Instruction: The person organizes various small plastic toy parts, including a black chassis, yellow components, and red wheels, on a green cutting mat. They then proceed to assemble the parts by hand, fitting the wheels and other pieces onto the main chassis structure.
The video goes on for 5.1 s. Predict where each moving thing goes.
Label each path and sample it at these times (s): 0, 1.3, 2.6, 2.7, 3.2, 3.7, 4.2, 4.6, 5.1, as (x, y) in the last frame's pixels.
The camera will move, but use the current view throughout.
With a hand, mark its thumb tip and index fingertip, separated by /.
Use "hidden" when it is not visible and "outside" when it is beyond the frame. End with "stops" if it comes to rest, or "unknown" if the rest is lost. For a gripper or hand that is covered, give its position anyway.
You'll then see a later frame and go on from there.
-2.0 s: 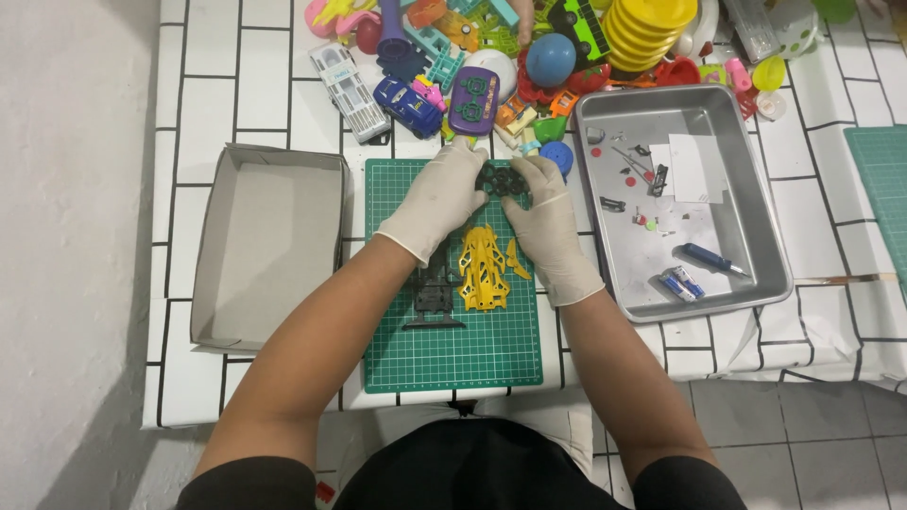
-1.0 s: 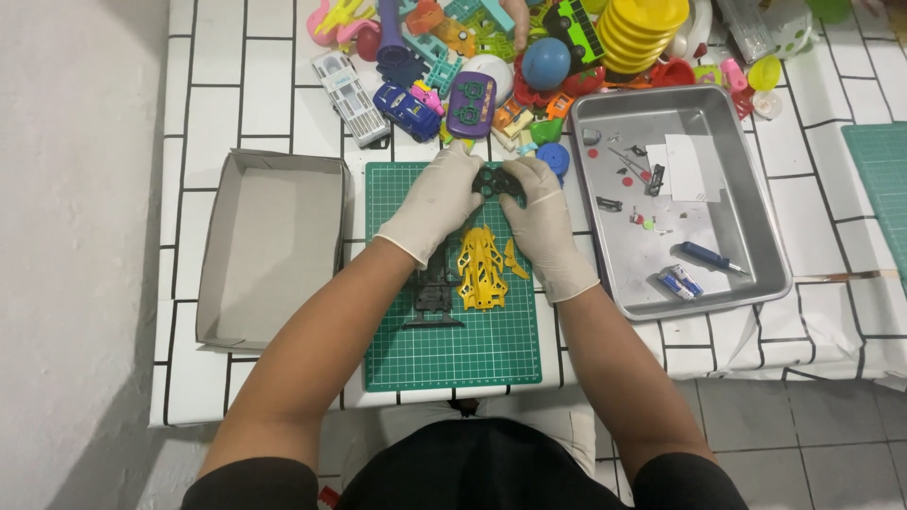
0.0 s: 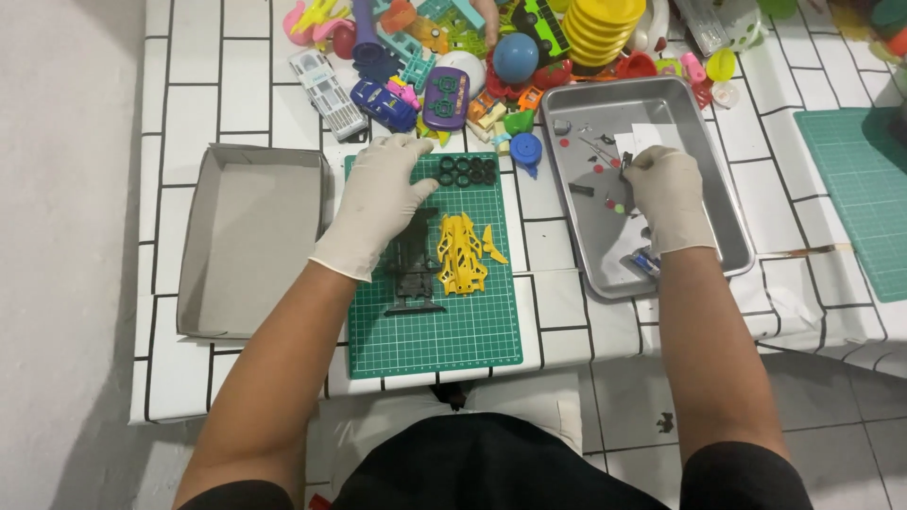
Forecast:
flat black rectangular plate: (626, 166) (388, 169) (378, 167) stops
small black oval clip: (607, 139) hidden (408, 173) (401, 176) (394, 179) stops
left hand: (434, 184)/(431, 148) (372, 194)/(374, 168) (385, 223)/(382, 192) (385, 223)/(383, 192) (390, 216)/(385, 185) (403, 241)/(399, 211) (404, 248)/(400, 217) (414, 251)/(412, 221) (408, 255)/(406, 225)
right hand: (624, 179)/(624, 170) (425, 156)/(419, 146) (425, 171)/(422, 173) (416, 176)/(415, 175) (456, 152)/(445, 147) (604, 133)/(595, 123) (623, 133)/(615, 126) (612, 195)/(608, 188) (616, 197)/(612, 193)

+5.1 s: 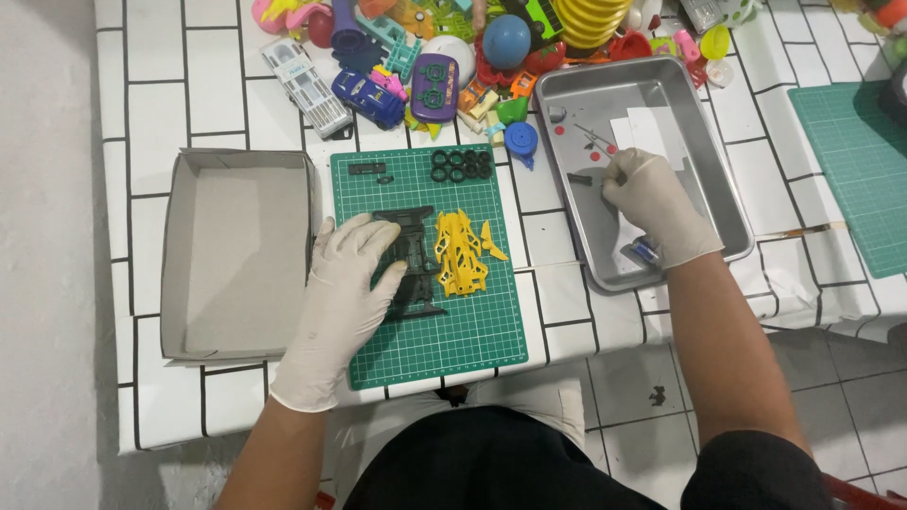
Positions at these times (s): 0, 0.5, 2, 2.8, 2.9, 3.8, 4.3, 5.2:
bunch of small silver screws: hidden (611, 195) (435, 329) stops
left hand: (405, 262)/(400, 230) (400, 263)/(392, 233) (441, 337)/(431, 314) (442, 337)/(434, 321) (443, 338)/(435, 322) (441, 332)/(435, 313) (437, 327)/(433, 308) (440, 329)/(433, 300)
right hand: (612, 186)/(607, 182) (616, 193)/(611, 184) (461, 328)/(453, 321) (467, 327)/(456, 319) (465, 332)/(451, 322) (470, 321)/(463, 318) (679, 208)/(667, 204) (542, 272)/(539, 265)

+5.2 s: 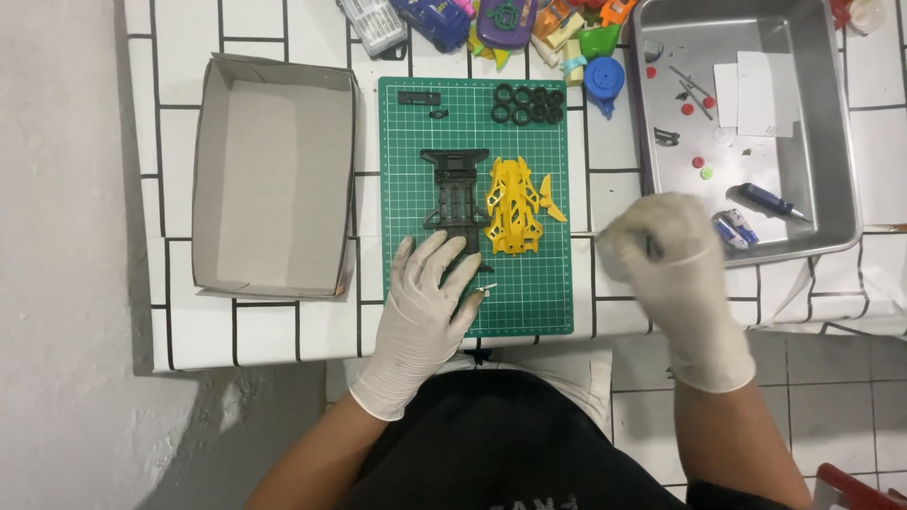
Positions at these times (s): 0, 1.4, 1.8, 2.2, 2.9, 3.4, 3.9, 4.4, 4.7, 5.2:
bunch of small red wheels: hidden hidden hidden hidden hidden hidden hidden hidden (604, 67) (401, 187)
left hand: (482, 288)/(480, 257) (448, 277)/(456, 265) (451, 278)/(456, 264) (449, 276)/(457, 264) (448, 276)/(455, 262) (448, 277)/(455, 263) (443, 277)/(453, 264) (439, 279)/(449, 264) (417, 266)/(418, 242) (426, 251)/(376, 192)
right hand: (605, 240)/(605, 232) (706, 168)/(700, 161) (707, 116)/(701, 111) (702, 116)/(691, 116) (713, 111)/(713, 107) (698, 85)/(705, 87) (648, 80)/(651, 78) (648, 81)/(652, 83) (601, 77)/(593, 72) (408, 195)/(403, 187)

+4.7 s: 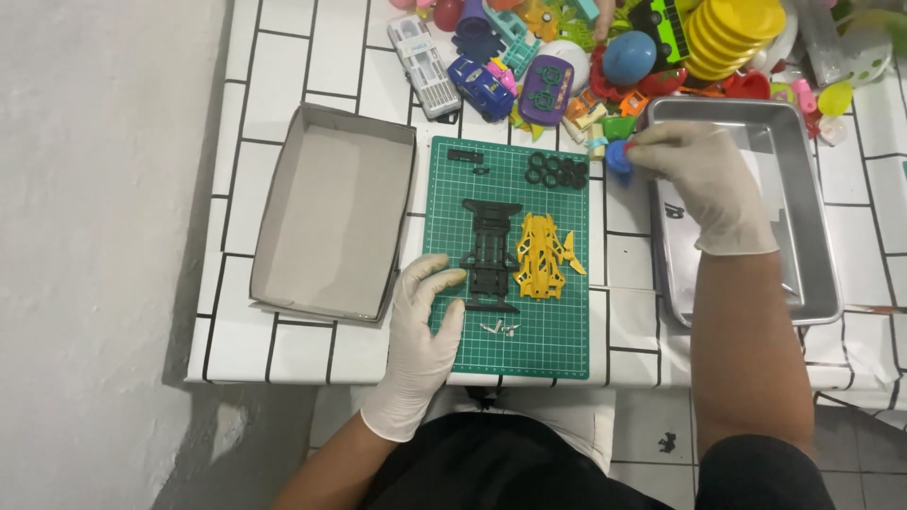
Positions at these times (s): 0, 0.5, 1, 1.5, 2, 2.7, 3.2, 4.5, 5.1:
bunch of small red wheels: (631, 147) (445, 228) (442, 229) (448, 228) stops
left hand: (458, 298)/(461, 276) (462, 286)/(425, 229) (467, 288)/(423, 227) (468, 290)/(427, 228) (467, 289)/(427, 227) (470, 292)/(436, 231) (459, 287)/(437, 226) (452, 278)/(443, 224) (453, 282)/(446, 228)
right hand: (626, 154)/(619, 150) (448, 236)/(443, 229) (449, 233)/(441, 226) (462, 227)/(451, 224) (454, 214)/(442, 206) (486, 274)/(486, 224) (490, 296)/(482, 241) (462, 274)/(457, 229) (461, 270)/(455, 223)

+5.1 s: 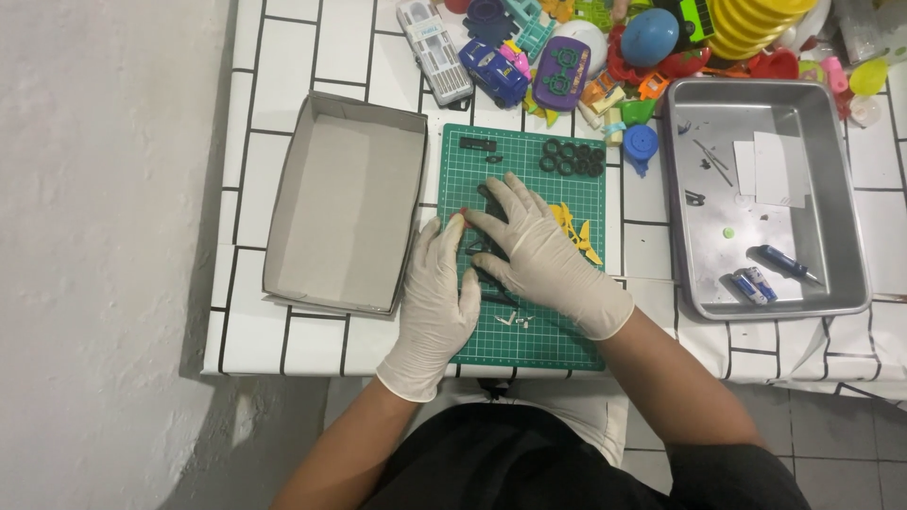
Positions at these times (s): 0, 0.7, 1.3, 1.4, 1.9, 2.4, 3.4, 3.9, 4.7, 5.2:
yellow car body shell: (563, 222) (548, 239) (554, 247) stops
thin metal axle rods: (713, 160) (713, 160) (713, 160) (713, 160) (713, 160) (713, 160) (709, 162) (653, 233) (488, 302) (478, 314)
left hand: (467, 272)/(459, 217) (486, 278)/(474, 220) (495, 276)/(481, 224) (496, 276)/(482, 224) (497, 278)/(487, 226) (499, 270)/(483, 227) (489, 272)/(481, 227) (531, 292)/(520, 243) (487, 290)/(478, 252) (478, 311)/(471, 276)
right hand: (474, 260)/(468, 213) (518, 312)/(520, 235) (558, 313)/(579, 249) (556, 309)/(577, 249) (549, 308)/(571, 253) (727, 173)/(733, 159) (715, 175)/(723, 172) (648, 255)/(644, 248) (502, 351)/(491, 313) (471, 352)/(469, 323)

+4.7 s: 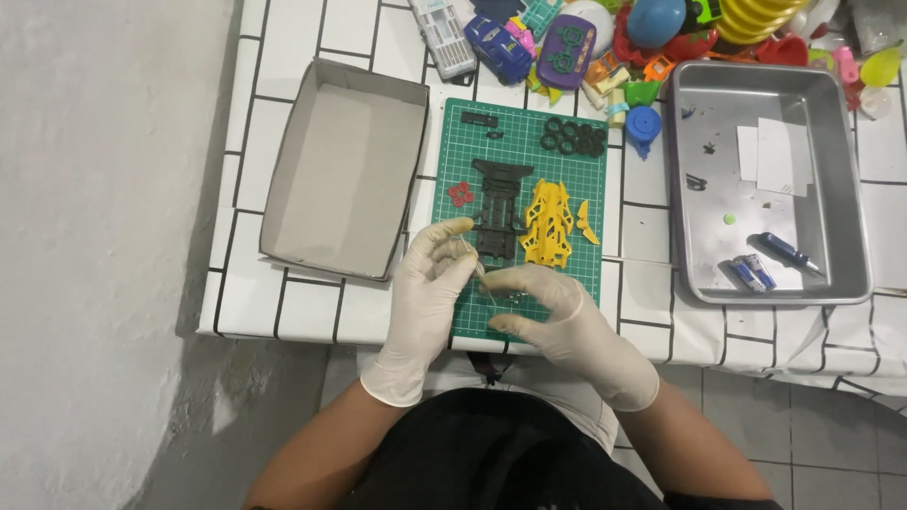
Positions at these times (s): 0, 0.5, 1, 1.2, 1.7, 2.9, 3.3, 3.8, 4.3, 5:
thin metal axle rods: (479, 272) (468, 285) (452, 268) (449, 261) (442, 246) (442, 244) (451, 257) (446, 262) (454, 256) (453, 258)
black forked bracket: (696, 181) (696, 181) (696, 181) (696, 181) (696, 181) (696, 177) (655, 135) (516, 122) (523, 120) (523, 120)
left hand: (478, 260)/(471, 222) (468, 281)/(463, 247) (451, 265)/(455, 251) (446, 257)/(449, 239) (448, 252)/(435, 222) (450, 252)/(436, 218) (463, 252)/(456, 224) (461, 259)/(459, 230) stops
right hand: (490, 321)/(481, 283) (460, 323)/(460, 293) (514, 307)/(518, 280) (499, 314)/(499, 292) (557, 301)/(555, 284) (704, 191)/(693, 176) (663, 150)/(651, 133) (531, 126)/(529, 121) (731, 125)/(721, 119) (721, 159)/(704, 159)

